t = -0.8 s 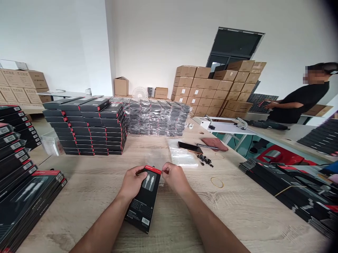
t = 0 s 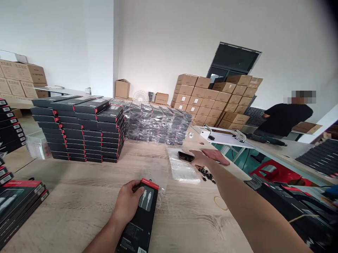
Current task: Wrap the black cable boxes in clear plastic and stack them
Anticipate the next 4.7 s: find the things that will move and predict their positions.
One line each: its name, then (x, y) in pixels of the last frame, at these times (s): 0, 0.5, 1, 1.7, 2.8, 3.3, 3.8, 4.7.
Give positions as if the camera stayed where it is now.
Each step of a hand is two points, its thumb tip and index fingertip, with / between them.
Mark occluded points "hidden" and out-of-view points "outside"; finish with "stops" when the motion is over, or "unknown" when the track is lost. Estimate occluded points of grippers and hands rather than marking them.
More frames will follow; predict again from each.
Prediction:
black cable box with red stripe: (139, 219) (139, 217) (139, 218) (139, 218) (147, 206) (140, 207) (141, 201) (148, 197)
clear plastic sleeve: (154, 178) (154, 176) (154, 176) (153, 176) (154, 169) (144, 179) (142, 192) (143, 209)
left hand: (145, 186)/(147, 181) (145, 185)/(147, 181) (145, 185)/(146, 181) (144, 185)/(145, 181) (140, 180)/(136, 174) (132, 194)/(136, 184) (136, 212)/(138, 199) (122, 220)/(119, 223)

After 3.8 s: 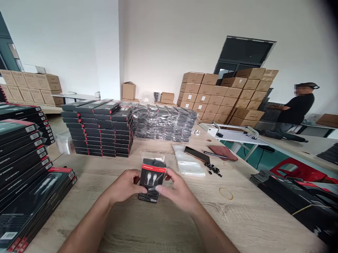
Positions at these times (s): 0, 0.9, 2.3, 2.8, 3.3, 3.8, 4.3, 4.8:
black cable box with red stripe: (152, 181) (157, 178) (32, 199) stops
clear plastic sleeve: (152, 175) (154, 186) (27, 204) stops
black cable box with red stripe: (123, 112) (123, 112) (128, 112) (177, 183) (149, 195) (149, 200) (156, 208) (155, 209)
clear plastic sleeve: hidden hidden (161, 177) (162, 180) (163, 183) (162, 172) (168, 169) (161, 174)
left hand: (148, 192)/(149, 184) (138, 193)/(136, 197) (129, 127)/(136, 116) (182, 205)/(182, 178) (148, 176)/(144, 164) (152, 178)/(145, 167) (159, 184)/(153, 172) (160, 179)/(160, 178)

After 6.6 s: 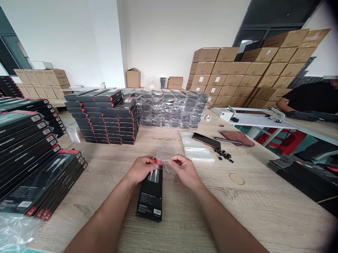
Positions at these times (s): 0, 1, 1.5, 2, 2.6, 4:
black cable box with red stripe: (152, 190) (155, 198) (155, 193) (154, 189) (155, 195) (154, 184)
clear plastic sleeve: (166, 160) (168, 158) (166, 154) (166, 153) (168, 156) (163, 149)
left hand: (160, 165)/(159, 166) (165, 175)/(162, 167) (163, 171)/(157, 159) (160, 165)/(159, 160) (165, 170)/(165, 165) (158, 159)/(158, 155)
right hand: (168, 160)/(169, 163) (170, 160)/(169, 163) (170, 162)/(166, 165) (176, 162)/(175, 164) (172, 165)/(174, 159) (173, 161)/(171, 163)

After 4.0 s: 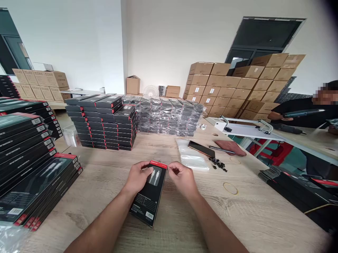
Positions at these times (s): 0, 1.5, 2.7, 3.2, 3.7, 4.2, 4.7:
black cable box with red stripe: (150, 192) (167, 176) (37, 176) (40, 172) stops
clear plastic sleeve: (160, 156) (168, 173) (26, 186) (35, 177) stops
black cable box with red stripe: (126, 110) (126, 110) (126, 110) (126, 110) (126, 110) (141, 113) (177, 160)
left hand: (155, 166)/(155, 162) (162, 192)/(164, 181) outside (32, 220)/(31, 220) (115, 162)/(123, 147) (140, 124)/(144, 116) (156, 158)/(162, 158)
right hand: (169, 168)/(167, 171) (171, 172)/(168, 166) (171, 168)/(169, 166) (175, 166)/(172, 162) (169, 173)/(168, 165) (173, 169)/(171, 160) (192, 159)/(191, 158)

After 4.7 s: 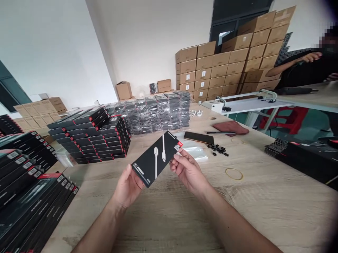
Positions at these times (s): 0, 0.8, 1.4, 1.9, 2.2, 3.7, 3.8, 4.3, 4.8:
black cable box with red stripe: (157, 159) (132, 189) (129, 191) (125, 194) (127, 206) (136, 204) (135, 207) (137, 215) (141, 210)
clear plastic sleeve: hidden (163, 165) (166, 160) (156, 166) (145, 169) (150, 167) (155, 162) (152, 166) (149, 165)
left hand: (135, 162)/(144, 161) (130, 165)/(136, 165) (129, 170)/(130, 161) (125, 171)/(127, 173) (135, 168)/(139, 178) (142, 179)/(145, 172) (139, 181)/(140, 164) (147, 187)/(147, 174) (148, 183)/(141, 170)
right hand: (175, 154)/(176, 152) (166, 160)/(170, 164) (172, 153)/(177, 153) (153, 169)/(155, 172) (149, 166)/(151, 168) (158, 165)/(157, 166) (163, 161)/(162, 162) (153, 168)/(154, 170) (153, 168)/(152, 171)

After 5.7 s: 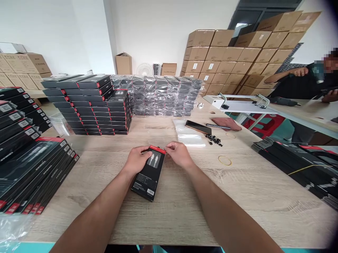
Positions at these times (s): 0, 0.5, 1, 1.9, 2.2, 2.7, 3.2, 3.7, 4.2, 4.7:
black cable box with red stripe: (149, 173) (150, 167) (154, 156) (159, 150) (173, 141) (125, 138) (16, 163) stops
clear plastic sleeve: (158, 141) (156, 136) (158, 133) (159, 148) (169, 149) (123, 146) (13, 169) stops
black cable box with red stripe: (118, 96) (118, 96) (118, 96) (118, 96) (118, 96) (118, 96) (118, 96) (118, 96) (124, 99) (165, 153)
left hand: (153, 152)/(153, 147) (149, 147)/(150, 144) (148, 141)/(145, 135) (156, 166)/(155, 157) (156, 164)/(154, 156) (98, 167)/(102, 179) outside (87, 162)/(86, 156) (130, 113)/(138, 104) (160, 141)/(153, 130)
right hand: (166, 148)/(166, 150) (164, 146)/(163, 148) (166, 137)/(167, 140) (162, 154)/(159, 143) (183, 131)/(181, 133) (160, 143)/(157, 146) (153, 154)/(152, 153) (153, 156)/(153, 158) (160, 151)/(163, 159) (171, 143)/(168, 138)

